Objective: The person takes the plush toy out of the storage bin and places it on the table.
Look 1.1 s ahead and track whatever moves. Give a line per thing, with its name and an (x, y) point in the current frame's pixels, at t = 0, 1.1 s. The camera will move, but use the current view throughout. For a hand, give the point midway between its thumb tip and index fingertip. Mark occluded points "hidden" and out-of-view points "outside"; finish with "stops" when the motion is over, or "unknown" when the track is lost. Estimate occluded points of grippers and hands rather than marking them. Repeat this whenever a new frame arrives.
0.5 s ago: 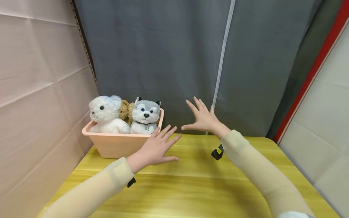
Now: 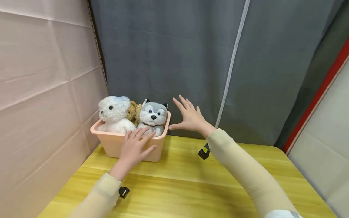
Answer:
left hand: (155, 140) (147, 139)

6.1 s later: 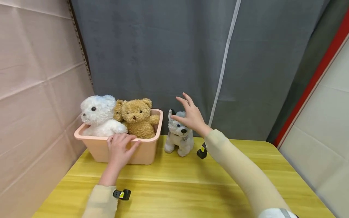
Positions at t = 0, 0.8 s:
right hand: (173, 107) (115, 107)

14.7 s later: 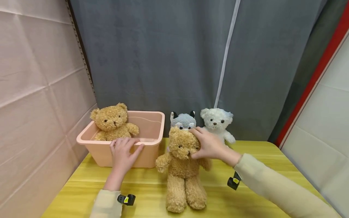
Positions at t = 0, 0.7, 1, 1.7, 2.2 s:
brown teddy bear: (184, 168) (184, 180) stops
right hand: (189, 144) (186, 154) (186, 149) (189, 139) (174, 114)

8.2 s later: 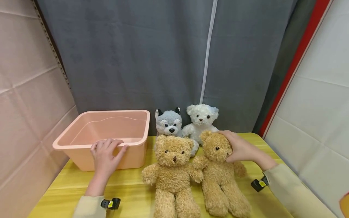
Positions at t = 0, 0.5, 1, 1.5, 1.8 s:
right hand: (221, 146) (225, 136) (226, 134) (223, 140) (223, 143)

